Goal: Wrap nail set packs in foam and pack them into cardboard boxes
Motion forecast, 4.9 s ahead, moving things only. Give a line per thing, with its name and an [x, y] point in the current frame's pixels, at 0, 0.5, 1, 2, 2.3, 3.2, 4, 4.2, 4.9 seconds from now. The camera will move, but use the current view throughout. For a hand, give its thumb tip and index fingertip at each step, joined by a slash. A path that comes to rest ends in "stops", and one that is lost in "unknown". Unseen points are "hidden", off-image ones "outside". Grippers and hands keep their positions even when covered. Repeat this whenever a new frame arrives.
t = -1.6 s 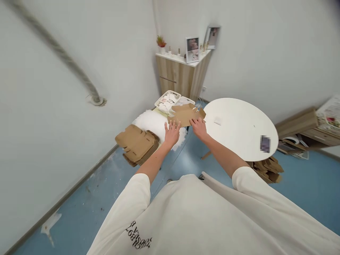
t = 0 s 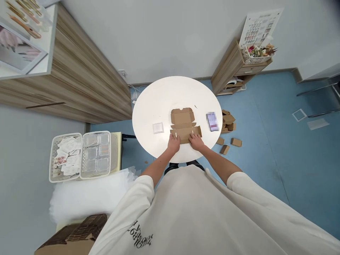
left hand: [178, 144]/[179, 135] [181, 140]/[181, 135] [181, 139]/[180, 134] [181, 139]/[180, 127] [180, 139]/[180, 128] [174, 137]/[173, 131] [179, 134]/[174, 129] [178, 133]/[174, 130] [176, 135]/[175, 136]
right hand: [191, 142]/[189, 140] [191, 138]/[190, 137] [191, 120]/[191, 118] [186, 135]/[185, 131] [186, 137]/[185, 133] [186, 138]/[185, 134] [186, 138]/[184, 131] [186, 138]/[184, 130] [186, 138]/[184, 128]

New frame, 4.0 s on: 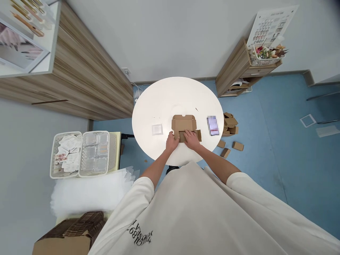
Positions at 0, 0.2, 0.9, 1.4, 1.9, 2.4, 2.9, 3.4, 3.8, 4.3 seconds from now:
left hand: [178, 137]/[173, 132] [177, 137]/[174, 133] [175, 138]/[175, 139] [177, 144]/[177, 130] [176, 144]/[177, 131] [177, 144]/[178, 131] [176, 144]/[178, 131] [176, 144]/[178, 131] [177, 144]/[178, 131] [160, 133]/[156, 129]
right hand: [185, 142]/[183, 135] [185, 142]/[183, 133] [185, 142]/[183, 131] [185, 141]/[183, 132] [200, 143]/[201, 133] [196, 138]/[194, 130] [193, 136]/[194, 138] [192, 138]/[194, 139] [189, 143]/[189, 131] [189, 142]/[188, 131]

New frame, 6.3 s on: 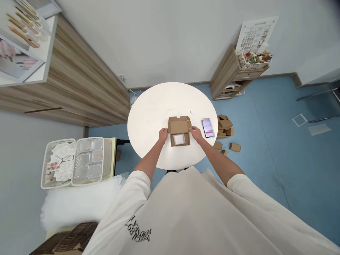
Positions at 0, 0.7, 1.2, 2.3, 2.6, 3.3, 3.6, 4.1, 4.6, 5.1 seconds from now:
brown cardboard mailer box: [180, 132] [179, 133] [177, 137] [177, 138] [175, 136] stops
right hand: [190, 129]/[191, 127] [194, 123]/[189, 129] [188, 129]/[185, 132] [183, 145]/[185, 136] [184, 140]/[185, 133] [185, 137]/[184, 132] [186, 137]/[184, 132] [186, 137]/[184, 132] [184, 143]/[184, 132] [183, 142]/[184, 131]

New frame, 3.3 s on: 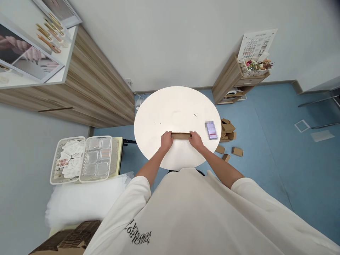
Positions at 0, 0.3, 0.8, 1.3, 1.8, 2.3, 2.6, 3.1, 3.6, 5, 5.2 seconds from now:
brown cardboard mailer box: [181, 136] [181, 136] [180, 136] [181, 136] [180, 135] [179, 138] [179, 140] [178, 140] [186, 138] [249, 126] [252, 127]
left hand: [172, 137]/[173, 134] [172, 137]/[173, 136] [171, 137]/[173, 133] [173, 143]/[173, 132] [172, 142]/[172, 132] [172, 143]/[172, 138] [170, 147]/[173, 143] [171, 151]/[173, 145] [179, 149]/[180, 142] [239, 132]/[241, 124] [235, 133]/[236, 126]
right hand: [190, 138]/[189, 133] [190, 138]/[189, 133] [191, 138]/[189, 133] [188, 143]/[189, 132] [188, 142]/[189, 132] [186, 143]/[187, 140] [187, 146]/[185, 143] [185, 149]/[185, 144] [191, 148]/[192, 142] unknown

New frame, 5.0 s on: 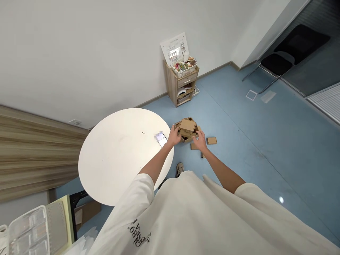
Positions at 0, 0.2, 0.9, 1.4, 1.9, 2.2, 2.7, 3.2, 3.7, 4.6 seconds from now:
left hand: [180, 135]/[179, 127] [178, 138]/[178, 130] [171, 142]/[171, 134] [140, 167]/[137, 158] [99, 218]/[96, 208] [83, 234]/[80, 225] [64, 247]/[61, 238] [32, 254]/[30, 244] [32, 249]/[33, 238] outside/[28, 246]

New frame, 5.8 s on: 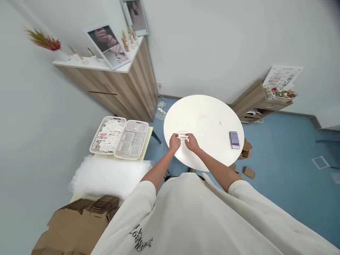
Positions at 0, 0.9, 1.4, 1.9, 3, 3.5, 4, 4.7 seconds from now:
clear plastic nail set case: [183, 135] [205, 144] [206, 145] [205, 144] stops
left hand: [178, 140]/[179, 135] [203, 149]/[202, 145] [205, 151]/[204, 144] [203, 144]/[203, 142] [204, 143]/[202, 140] [202, 150]/[201, 144] [204, 154]/[203, 148] [199, 156]/[199, 152]
right hand: [187, 140]/[185, 135] [211, 150]/[209, 145] [210, 152]/[209, 146] [211, 144]/[208, 144] [211, 141]/[208, 143] [211, 145]/[209, 142] [211, 153]/[208, 147] [214, 157]/[211, 150]

